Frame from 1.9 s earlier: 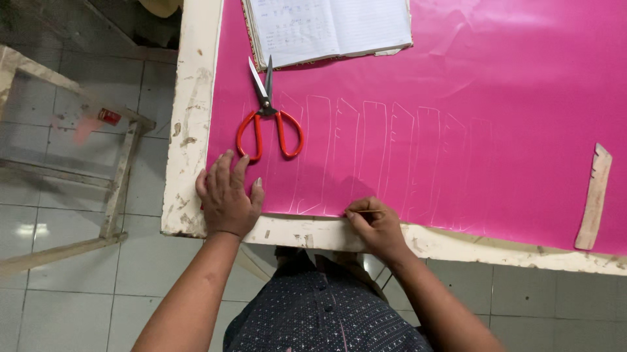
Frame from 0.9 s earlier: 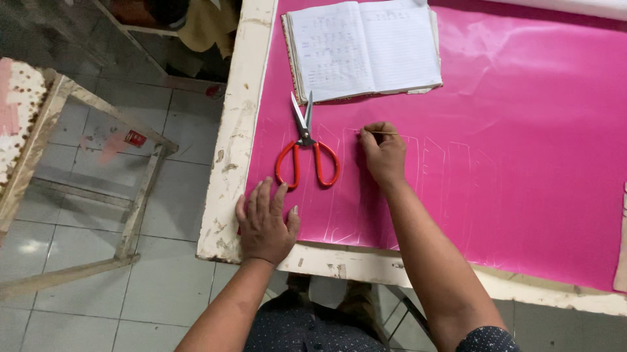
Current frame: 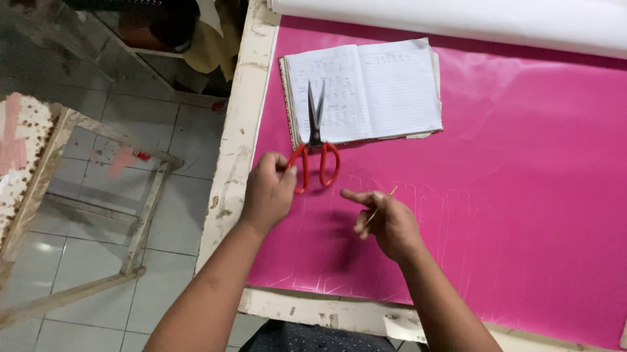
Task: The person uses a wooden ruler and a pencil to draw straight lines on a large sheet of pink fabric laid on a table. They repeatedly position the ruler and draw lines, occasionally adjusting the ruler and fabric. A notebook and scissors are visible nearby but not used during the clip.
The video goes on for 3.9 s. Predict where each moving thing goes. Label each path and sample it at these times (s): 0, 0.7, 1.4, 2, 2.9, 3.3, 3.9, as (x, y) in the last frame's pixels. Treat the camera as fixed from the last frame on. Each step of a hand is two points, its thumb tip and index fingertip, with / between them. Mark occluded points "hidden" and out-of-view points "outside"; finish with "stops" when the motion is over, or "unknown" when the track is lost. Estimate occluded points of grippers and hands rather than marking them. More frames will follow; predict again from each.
red-handled scissors: (315, 146) (327, 80) stops
thin yellow pencil: (379, 207) (342, 274) (349, 263) (323, 168) (285, 266) (301, 263) (492, 262)
left hand: (293, 167)/(286, 164) (267, 226)/(254, 198) (264, 261)/(252, 225) (263, 263)/(253, 228) (244, 257)/(248, 232) (246, 256)/(246, 233) (271, 219)/(264, 207)
right hand: (380, 193)/(355, 201) (332, 280)/(328, 274) (334, 263)/(338, 261) (308, 161)/(313, 160) (274, 270)/(274, 266) (290, 265)/(291, 264) (492, 264)/(492, 253)

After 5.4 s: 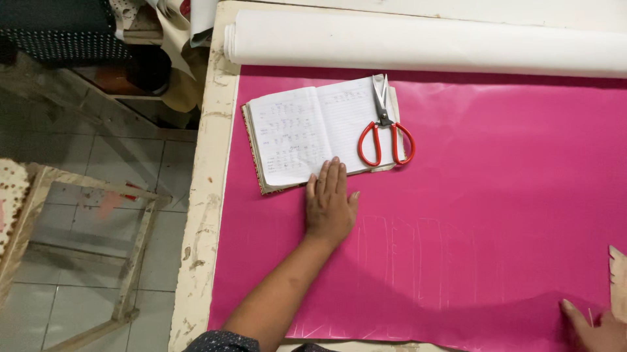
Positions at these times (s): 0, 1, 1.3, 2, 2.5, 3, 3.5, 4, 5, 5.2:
left hand: (356, 192)/(339, 162) (329, 190)/(303, 166) (328, 195)/(322, 163) (328, 194)/(320, 164) (329, 194)/(320, 165) (329, 194)/(321, 165) (331, 193)/(322, 163) (331, 191)/(321, 162) (329, 190)/(310, 161) (329, 191)/(317, 160)
right hand: (542, 278)/(588, 291) (547, 279)/(588, 310) (547, 281)/(590, 311) (547, 277)/(584, 310) (545, 279)/(591, 309) (546, 279)/(590, 310) (549, 279)/(584, 304) (551, 276)/(594, 295) (553, 281)/(593, 295) (551, 279)/(591, 288)

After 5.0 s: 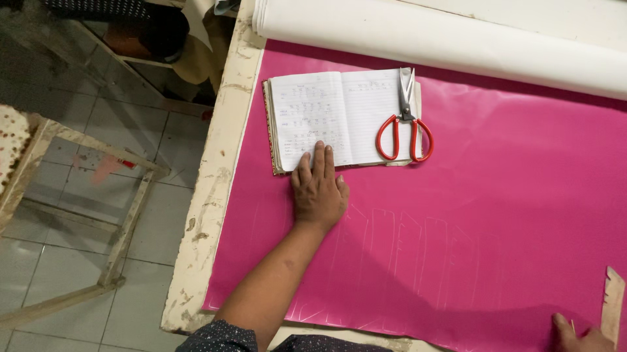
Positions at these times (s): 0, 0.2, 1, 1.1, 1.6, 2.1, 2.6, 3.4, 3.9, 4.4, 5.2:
thin yellow pencil: (573, 327) (573, 327) (573, 327) (573, 327) (572, 327) (570, 325) (570, 326) outside outside outside outside
left hand: (339, 179)/(324, 148) (339, 181)/(331, 148) (340, 183)/(336, 149) (340, 182)/(336, 149) (339, 179)/(322, 148) (339, 176)/(321, 145) (337, 175)/(321, 144) (327, 172)/(314, 138) (323, 170)/(310, 137) (322, 170)/(310, 137) (309, 168)/(300, 139)
right hand: (545, 295)/(582, 313) (544, 293)/(581, 305) (547, 295)/(579, 321) (549, 297)/(579, 326) (543, 294)/(579, 317) (547, 296)/(590, 322) (553, 309)/(589, 326) (479, 350)/(484, 344) outside/(525, 342) outside outside/(525, 338)

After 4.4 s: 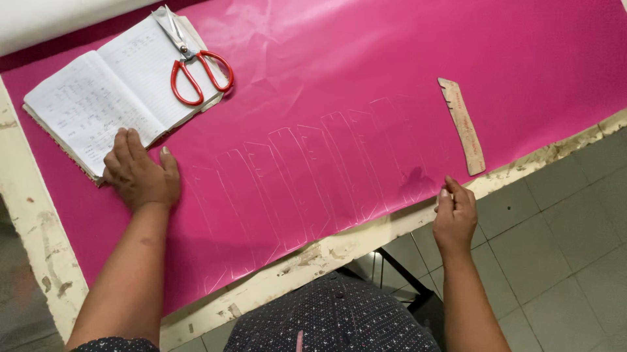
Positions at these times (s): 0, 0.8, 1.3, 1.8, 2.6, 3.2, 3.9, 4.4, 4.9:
notched wooden ruler template: (463, 126) (463, 126) (463, 126) (460, 120) (502, 92) (477, 120) stops
thin yellow pencil: (451, 198) (430, 208) (398, 194) (429, 145) (499, 99) (483, 141) stops
left hand: (167, 154)/(130, 131) (157, 159)/(125, 140) (154, 159)/(125, 145) unknown
right hand: (444, 192)/(444, 179) (421, 194)/(418, 179) (397, 193)/(397, 180) (427, 149)/(426, 136) (499, 106)/(494, 105) (483, 153)/(473, 131) stops

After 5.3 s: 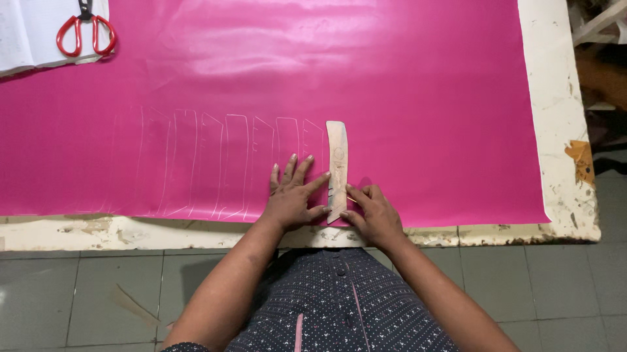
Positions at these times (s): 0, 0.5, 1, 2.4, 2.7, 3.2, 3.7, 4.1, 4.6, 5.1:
thin yellow pencil: (353, 200) (353, 200) (352, 201) (333, 177) (331, 181) (330, 123) (331, 116) (350, 118) (355, 211) (339, 226)
left hand: (328, 212)/(328, 175) (327, 216)/(328, 174) (327, 217)/(328, 175) (341, 214)/(335, 190) (343, 215)/(337, 193) (343, 211)/(340, 201) (342, 208)/(342, 186) (341, 208)/(343, 187) (333, 205)/(339, 194) (331, 203)/(333, 198)
right hand: (343, 216)/(349, 187) (343, 216)/(348, 187) (342, 216)/(347, 187) (327, 174)/(333, 175) (325, 176)/(329, 176) (325, 120)/(328, 120) (327, 113)/(331, 112) (346, 116)/(349, 116) (353, 211)/(355, 210) (342, 225)/(343, 222)

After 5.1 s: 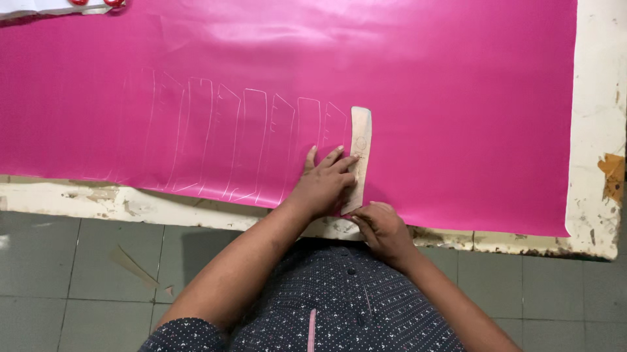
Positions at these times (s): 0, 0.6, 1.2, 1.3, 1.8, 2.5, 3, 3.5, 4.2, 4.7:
notched wooden ruler template: (360, 159) (360, 159) (360, 160) (362, 159) (361, 159) (360, 159) (353, 160) (387, 186) (377, 169) (377, 168)
thin yellow pencil: (352, 218) (353, 203) (355, 191) (357, 187) (358, 179) (358, 172) (375, 188) (416, 198) (392, 189) (389, 188)
left hand: (346, 193)/(348, 188) (348, 184)/(356, 177) (345, 178)/(356, 176) (346, 176)/(356, 177) (345, 174)/(356, 173) (339, 170)/(356, 169) (348, 182)/(338, 168) (371, 166)/(374, 159) (361, 195)/(370, 165) (362, 200)/(369, 164)
right hand: (355, 218)/(357, 215) (355, 208)/(355, 203) (354, 195)/(356, 193) (355, 192)/(358, 189) (358, 183)/(360, 180) (359, 176)/(361, 173) (372, 197)/(361, 187) (411, 195)/(397, 199) (383, 198)/(388, 177) (379, 207)/(386, 173)

